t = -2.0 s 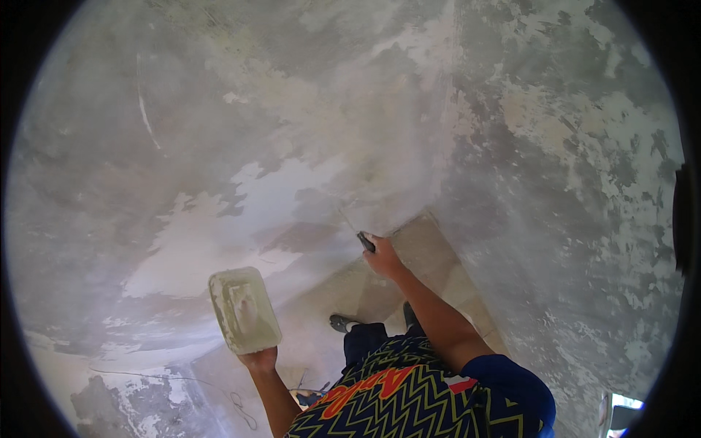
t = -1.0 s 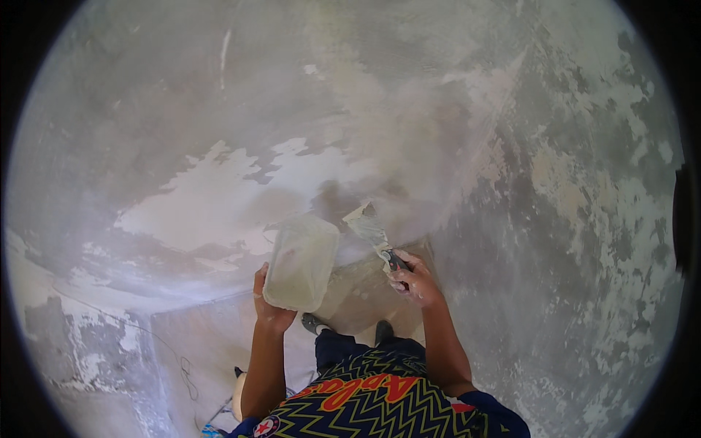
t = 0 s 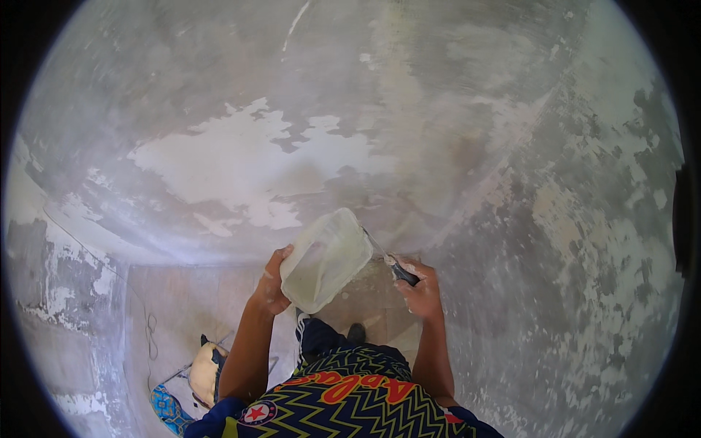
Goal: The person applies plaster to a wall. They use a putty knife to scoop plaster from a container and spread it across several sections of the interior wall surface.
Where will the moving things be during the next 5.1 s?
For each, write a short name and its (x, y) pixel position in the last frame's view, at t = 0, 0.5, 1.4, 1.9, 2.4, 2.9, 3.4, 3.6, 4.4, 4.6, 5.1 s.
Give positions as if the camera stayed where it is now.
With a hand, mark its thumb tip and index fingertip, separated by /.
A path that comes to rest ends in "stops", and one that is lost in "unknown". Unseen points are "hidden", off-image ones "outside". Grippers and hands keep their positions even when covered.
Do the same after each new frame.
rectangular plastic plaster container: (325, 260) (312, 243) (318, 235) (326, 242) (327, 241) (323, 245) (296, 231) (283, 223) (291, 225) (293, 225) (303, 223)
black-handled putty knife: (386, 257) (409, 256) (327, 267) (343, 274) (354, 269) (389, 264) (400, 221) (392, 197) (414, 216) (395, 214) (420, 229)
left hand: (286, 246)/(312, 248) (276, 239)/(298, 235) (276, 238)/(303, 230) (285, 238)/(308, 233) (288, 237)/(314, 232) (289, 241)/(313, 237) (264, 223)/(285, 222) (250, 213)/(271, 215) (265, 206)/(283, 212) (268, 208)/(287, 213) (273, 209)/(292, 212)
right hand: (398, 283)/(398, 259) (415, 281)/(406, 267) (347, 308)/(338, 281) (362, 310)/(351, 285) (373, 296)/(367, 272) (393, 281)/(387, 272) (384, 223)/(389, 222) (362, 199)/(383, 200) (399, 224)/(398, 229) (381, 228)/(384, 230) (400, 238)/(403, 234)

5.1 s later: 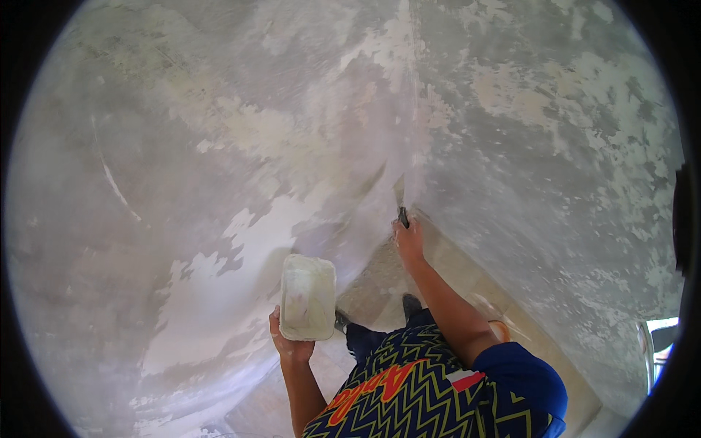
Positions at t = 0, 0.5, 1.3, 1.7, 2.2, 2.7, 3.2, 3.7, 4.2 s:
rectangular plastic plaster container: (308, 297) (277, 309) (310, 285) (362, 250) (459, 241) (509, 290) (514, 294) (514, 287) (496, 253)
black-handled putty knife: (401, 204) (329, 239) (359, 237) (433, 223) (519, 276) (538, 345) (542, 347) (545, 339) (553, 317)
left hand: (276, 309)/(292, 297) (250, 319)/(264, 304) (281, 295)/(298, 281) (325, 251)/(350, 242) (430, 220)/(452, 228) (495, 257)/(509, 275) (501, 259)/(514, 275) (500, 254)/(514, 271) (464, 224)/(490, 233)
right hand: (392, 226)/(392, 220) (324, 269)/(334, 245) (373, 253)/(365, 233) (448, 244)/(442, 229) (517, 300)/(522, 283) (528, 362)/(540, 349) (529, 369)/(541, 356) (536, 360)/(546, 346) (548, 337)/(546, 328)

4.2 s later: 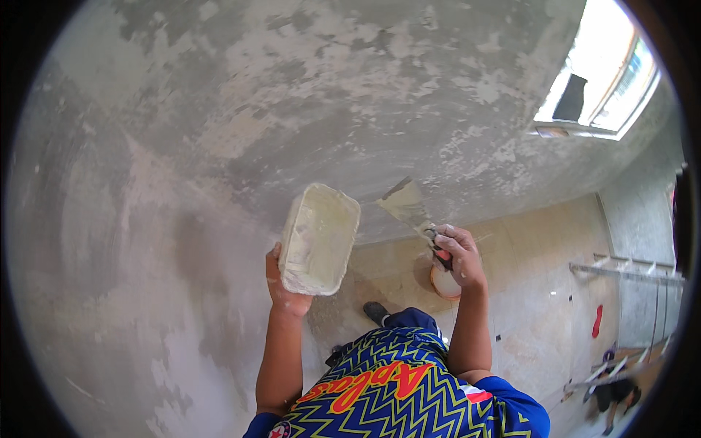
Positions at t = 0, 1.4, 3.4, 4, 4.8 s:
rectangular plastic plaster container: (320, 239) (272, 266) (250, 394) (241, 387) (234, 378)
black-handled putty knife: (422, 224) (309, 274) (263, 296) (245, 304) (255, 311)
left hand: (275, 246)/(302, 232) (246, 286)/(260, 270) (234, 415)/(233, 393) (229, 410)/(227, 387) (221, 405)/(219, 384)
right hand: (436, 240)/(427, 237) (327, 283)/(324, 283) (269, 318)/(265, 299) (263, 313)/(262, 311) (264, 328)/(263, 317)

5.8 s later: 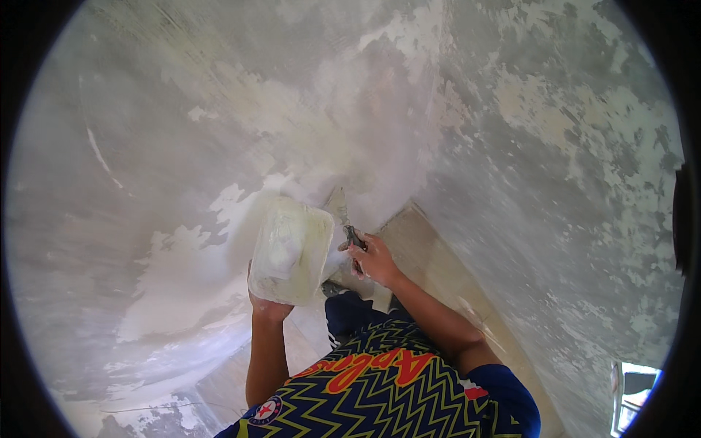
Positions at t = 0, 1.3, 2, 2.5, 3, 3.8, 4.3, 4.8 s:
rectangular plastic plaster container: (291, 251) (294, 262) (236, 300) (250, 285) (253, 287) (277, 274) (342, 267) (362, 256)
black-handled putty knife: (346, 226) (409, 203) (318, 198) (382, 201) (374, 199) (419, 205) (409, 247) (433, 246)
left hand: (258, 258)/(279, 243) (261, 267)/(285, 253) (220, 311)/(232, 291) (230, 294)/(244, 276) (235, 295)/(247, 276) (253, 278)/(273, 261) (303, 262)/(329, 256) (318, 246)/(347, 242)
right hand: (349, 250)/(348, 252) (411, 215)/(409, 221) (288, 223)/(309, 207) (370, 219)/(375, 210) (371, 219)/(375, 218) (407, 215)/(406, 217) (420, 256)/(419, 269) (439, 257)/(441, 252)

